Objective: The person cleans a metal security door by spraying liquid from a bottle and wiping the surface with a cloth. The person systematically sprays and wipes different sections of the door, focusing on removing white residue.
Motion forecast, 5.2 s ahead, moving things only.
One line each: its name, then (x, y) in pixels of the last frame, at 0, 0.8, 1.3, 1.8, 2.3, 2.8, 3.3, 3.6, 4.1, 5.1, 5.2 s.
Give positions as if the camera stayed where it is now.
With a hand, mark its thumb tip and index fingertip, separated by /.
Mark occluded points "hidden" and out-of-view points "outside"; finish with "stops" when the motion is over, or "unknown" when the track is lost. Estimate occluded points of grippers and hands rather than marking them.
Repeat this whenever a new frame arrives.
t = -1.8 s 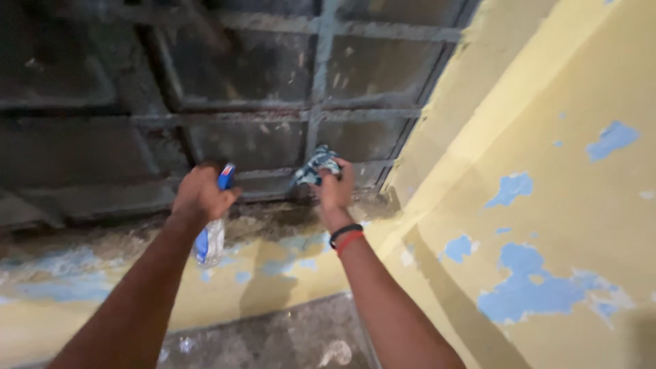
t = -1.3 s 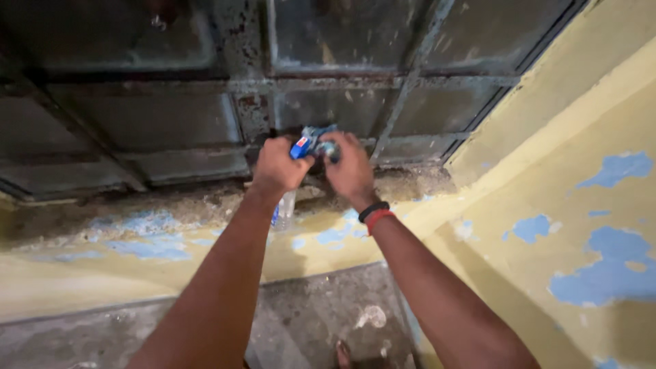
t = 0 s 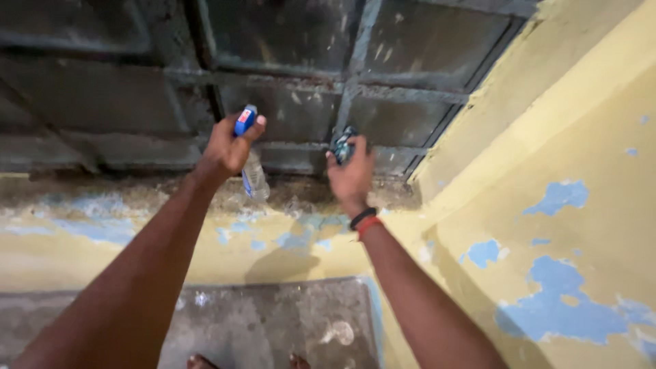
clear spray bottle with blue nozzle: (251, 162) (265, 198) (335, 170) (299, 177) (217, 21) outside outside outside outside outside outside
blue-green patterned cloth: (344, 146) (377, 157) (400, 185) (395, 170) outside outside outside outside outside outside outside
left hand: (260, 124)/(256, 132) (280, 157)/(274, 140) (342, 178)/(332, 167) (318, 177)/(309, 165) (242, 32)/outside outside outside outside outside outside outside
right hand: (333, 160)/(351, 148) (389, 158)/(400, 142) (405, 187)/(417, 182) (399, 166)/(412, 163) outside outside outside outside outside outside outside

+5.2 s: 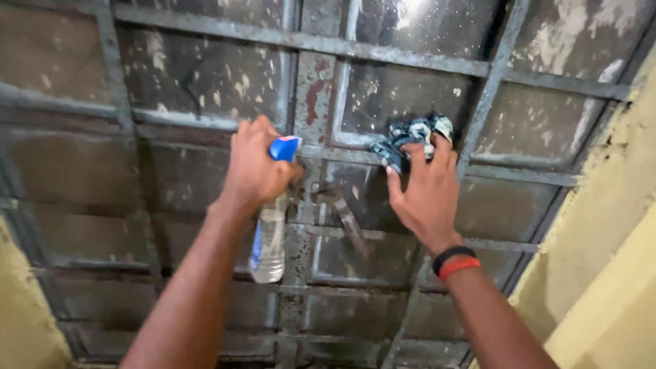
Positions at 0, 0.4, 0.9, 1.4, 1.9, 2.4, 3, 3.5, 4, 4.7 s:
clear spray bottle with blue nozzle: (273, 213) (251, 213) (100, 154) (92, 184) (90, 191) (74, 197) (76, 199) (78, 206) (26, 222) (33, 242)
blue-green patterned cloth: (412, 138) (411, 137) (423, 134) (427, 148) (207, 96) (232, 96) (213, 79) (235, 116) (245, 124) (241, 130)
left hand: (291, 168)/(283, 158) (275, 169)/(272, 160) (144, 109)/(139, 100) (105, 116)/(107, 103) (104, 137)/(98, 130) (100, 155)/(86, 135) (102, 151)/(81, 134) (102, 161)/(87, 139) (72, 178)/(78, 163) (84, 184)/(100, 130)
right hand: (391, 169)/(406, 145) (408, 167)/(405, 145) (419, 159)/(419, 145) (436, 169)/(431, 165) (224, 107)/(215, 76) (241, 108)/(233, 93) (219, 94)/(215, 84) (230, 128)/(235, 119) (244, 139)/(250, 128) (242, 156)/(250, 132)

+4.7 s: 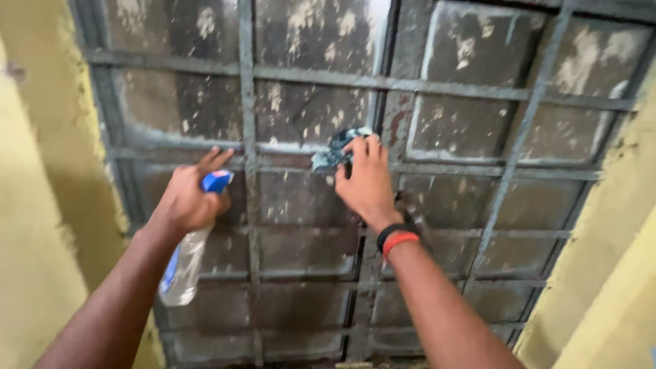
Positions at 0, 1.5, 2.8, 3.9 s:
clear spray bottle with blue nozzle: (193, 244) (196, 289) (206, 283) (199, 298)
blue-green patterned cloth: (341, 148) (232, 220) (270, 255) (295, 233)
left hand: (224, 197)/(231, 152) (219, 260)/(219, 238) (227, 259)/(224, 239) (229, 262)/(227, 250)
right hand: (341, 168)/(349, 149) (240, 226)/(251, 205) (275, 260)/(275, 247) (300, 239)/(306, 218)

